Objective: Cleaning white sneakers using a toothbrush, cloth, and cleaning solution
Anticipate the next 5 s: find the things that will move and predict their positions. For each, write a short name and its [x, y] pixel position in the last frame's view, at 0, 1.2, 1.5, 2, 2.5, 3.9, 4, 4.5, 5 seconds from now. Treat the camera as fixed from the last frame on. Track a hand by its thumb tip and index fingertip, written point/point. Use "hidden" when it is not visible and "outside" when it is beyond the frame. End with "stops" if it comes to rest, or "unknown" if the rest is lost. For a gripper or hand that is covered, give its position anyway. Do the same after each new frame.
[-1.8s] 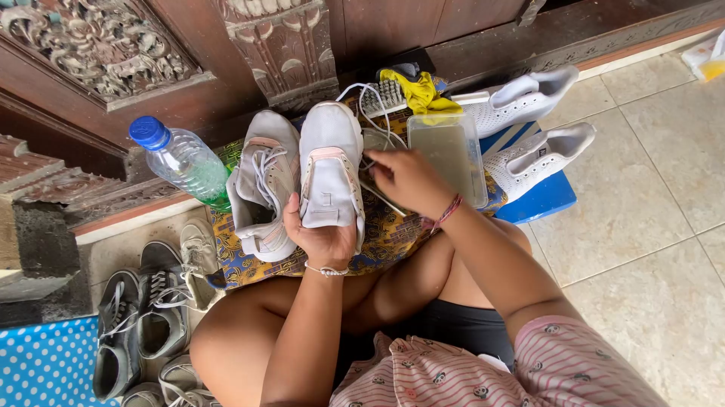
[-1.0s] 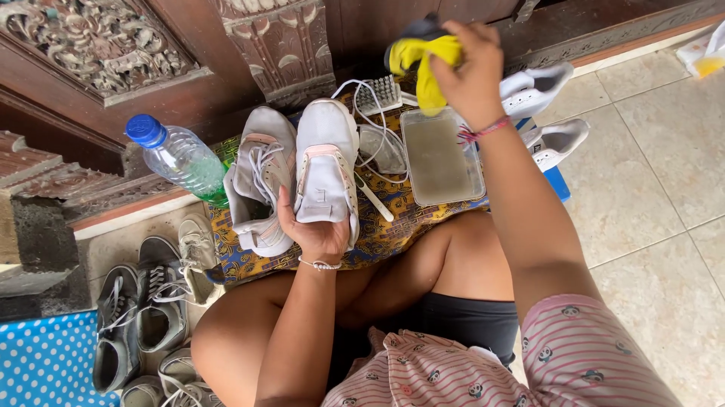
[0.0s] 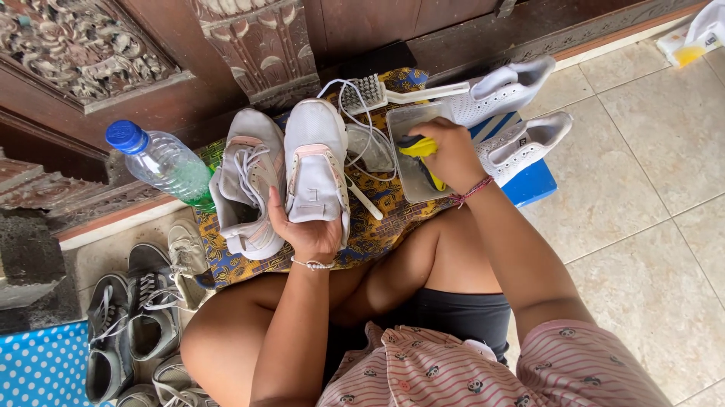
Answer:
unlaced white sneaker with pink trim: [316, 166] [316, 166] [317, 168] [316, 166] [317, 166] [319, 188] [320, 191] [317, 166] [316, 175]
yellow and dark grey cloth: [420, 151] [442, 139] [439, 136] [434, 136] [439, 134] [304, 155] [306, 163] [300, 231] [338, 111]
left hand: [268, 185]/[303, 159] [266, 185]/[304, 158] [267, 187]/[304, 159] [268, 186]/[303, 158] [267, 185]/[304, 158] [266, 192]/[312, 154] [269, 193]/[316, 155] [277, 197]/[302, 179] [291, 201]/[308, 169]
right hand: [424, 148]/[407, 131] [428, 125]/[442, 115] [416, 127]/[442, 99] [422, 112]/[426, 121] [418, 129]/[427, 132] [310, 169]/[298, 156] [318, 177]/[302, 163] [314, 250]/[303, 234] [339, 139]/[337, 103]

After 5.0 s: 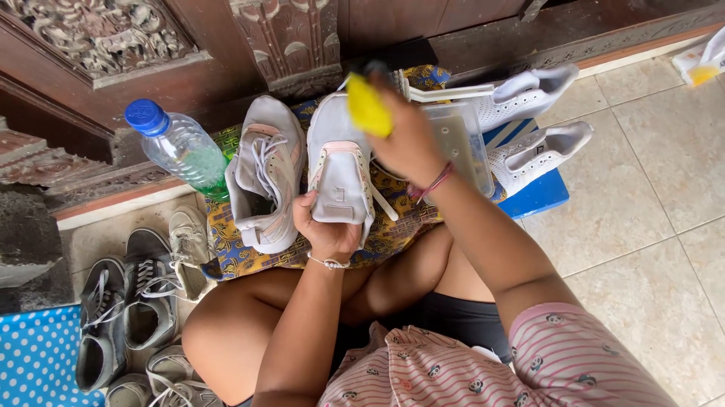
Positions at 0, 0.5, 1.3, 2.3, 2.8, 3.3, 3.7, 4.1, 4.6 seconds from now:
unlaced white sneaker with pink trim: [339, 167] [336, 158] [322, 162] [334, 148] [322, 176] [327, 152] [337, 144] [345, 156] [357, 194]
yellow and dark grey cloth: [368, 102] [345, 226] [344, 167] [373, 116] [295, 94] [322, 129] [357, 211] [381, 88] [322, 133]
left hand: [312, 193]/[330, 160] [275, 175]/[342, 173] [267, 182]/[316, 145] [266, 158]/[322, 135] [312, 168]/[310, 159] [311, 152]/[319, 139] [314, 151]/[323, 146] [333, 151]/[324, 140] [330, 157]/[327, 142]
right hand: [365, 131]/[366, 94] [349, 244]/[335, 227] [345, 185]/[338, 148] [360, 138]/[367, 112] [298, 122]/[287, 73] [322, 148]/[312, 128] [344, 236]/[339, 223] [373, 92]/[374, 66] [329, 147]/[316, 136]

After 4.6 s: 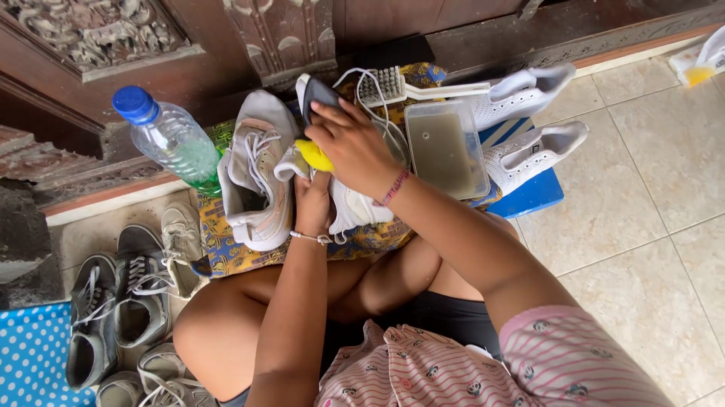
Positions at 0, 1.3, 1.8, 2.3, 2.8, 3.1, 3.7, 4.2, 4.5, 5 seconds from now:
unlaced white sneaker with pink trim: [351, 192] [347, 190] [331, 143] [343, 164] [344, 194] [328, 133] [331, 143] [332, 148] [334, 152] [340, 152]
yellow and dark grey cloth: [316, 130] [318, 131] [351, 212] [294, 89] [326, 146] [349, 186] [362, 206] [365, 209] [378, 216] [416, 164]
left hand: [324, 154]/[322, 139] [332, 162]/[330, 148] [334, 163]/[329, 152] [332, 165]/[326, 153] [327, 167]/[326, 150] [329, 175]/[336, 161] [335, 162]/[329, 156] [337, 160]/[329, 148] [334, 158]/[327, 145] [362, 222]/[359, 212]
right hand: [323, 144]/[310, 133] [324, 149]/[312, 134] [356, 230]/[342, 212] [313, 114]/[293, 86] [332, 169]/[317, 155] [348, 211]/[328, 204] [346, 238]/[329, 229] [363, 255]/[355, 250] [379, 259]/[379, 250] [423, 157]/[426, 146]

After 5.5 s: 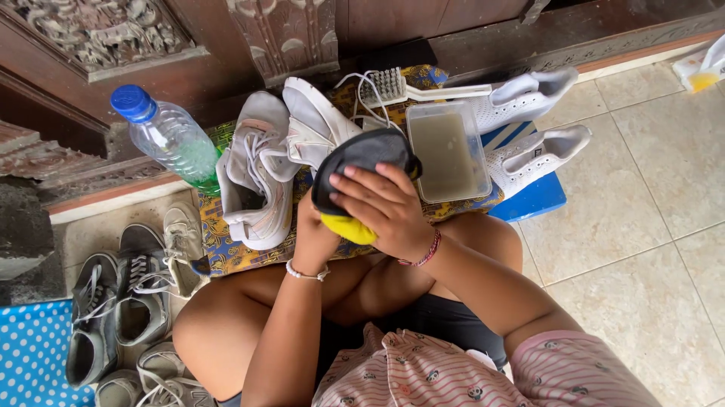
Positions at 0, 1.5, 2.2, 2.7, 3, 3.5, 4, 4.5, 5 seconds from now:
unlaced white sneaker with pink trim: [323, 130] [325, 158] [347, 151] [348, 145] [354, 140] [326, 177] [331, 170] [324, 180] [320, 176]
yellow and dark grey cloth: [357, 181] [380, 148] [314, 235] [299, 236] [310, 199] [328, 143] [332, 98] [340, 142] [335, 131]
left hand: [345, 190]/[351, 181] [349, 199]/[293, 174] [329, 185]/[298, 184] [291, 209]/[315, 199] [332, 198]/[315, 197] [352, 205]/[295, 190] [346, 203]/[294, 189] [346, 208]/[295, 190] [349, 199]/[295, 189]
right hand: [331, 220]/[332, 201] [373, 137]/[374, 124] [296, 262]/[300, 222] [294, 232]/[294, 221] [299, 194]/[311, 182] [328, 143]/[333, 110] [335, 106]/[340, 68] [327, 155]/[334, 110] [341, 128]/[344, 99]

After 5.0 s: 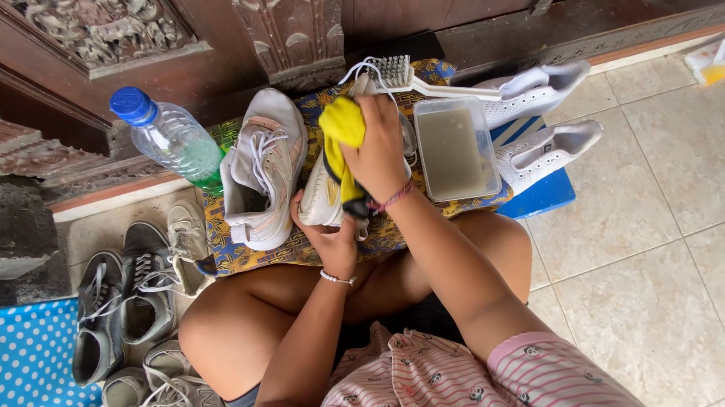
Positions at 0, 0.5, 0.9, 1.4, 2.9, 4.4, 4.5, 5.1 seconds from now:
unlaced white sneaker with pink trim: [326, 181] [343, 167] [344, 169] [341, 152] [351, 140] [357, 153] stops
yellow and dark grey cloth: [341, 136] [360, 69] [371, 80] [331, 209] [384, 192] [440, 147] [448, 142] [465, 145]
left hand: [355, 204]/[300, 194] [350, 208]/[301, 195] [346, 221]/[302, 201] [331, 219]/[308, 211] [311, 186]/[342, 172] [324, 164]/[355, 155] [331, 169]/[354, 159] [348, 167]/[360, 159]
right hand: [347, 132]/[351, 103] [361, 78]/[374, 44] [366, 71]/[376, 48] [332, 215]/[327, 194] [359, 192]/[372, 169] [435, 155]/[439, 141] [440, 149]/[448, 136] [456, 140]/[463, 137]

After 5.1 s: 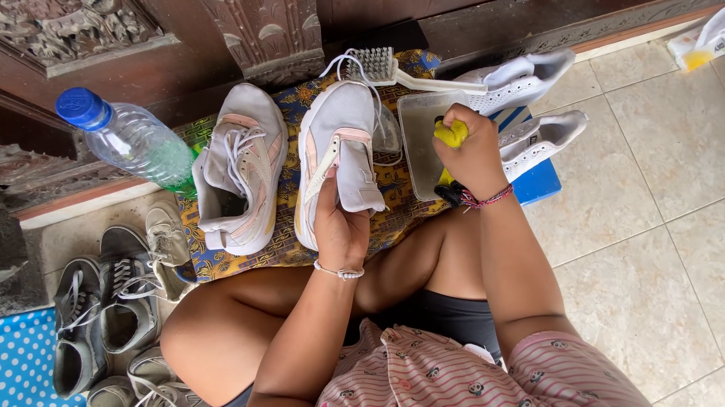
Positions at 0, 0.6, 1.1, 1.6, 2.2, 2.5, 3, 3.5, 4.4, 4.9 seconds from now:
unlaced white sneaker with pink trim: [338, 153] [334, 162] [338, 140] [334, 153] [330, 167] [339, 146] [330, 165] [337, 146] [341, 132] [330, 169]
yellow and dark grey cloth: [450, 141] [353, 86] [309, 176] [322, 229] [309, 156] [316, 183] [345, 98] [289, 213] [285, 177] [343, 120]
left hand: [328, 168]/[341, 158] [334, 178]/[344, 163] [290, 182]/[320, 161] [323, 176]/[335, 162] [327, 188]/[325, 166] [324, 190]/[325, 170] [333, 185]/[338, 167] [325, 185]/[329, 167] [335, 186]/[335, 169] [336, 191]/[339, 170]
right hand: [440, 136]/[447, 133] [360, 107]/[348, 59] [322, 175]/[286, 171] [340, 231]/[303, 228] [322, 165]/[288, 148] [333, 194]/[295, 179] [361, 113]/[332, 84] [311, 207]/[267, 209] [301, 176]/[270, 171] [356, 128]/[328, 94]

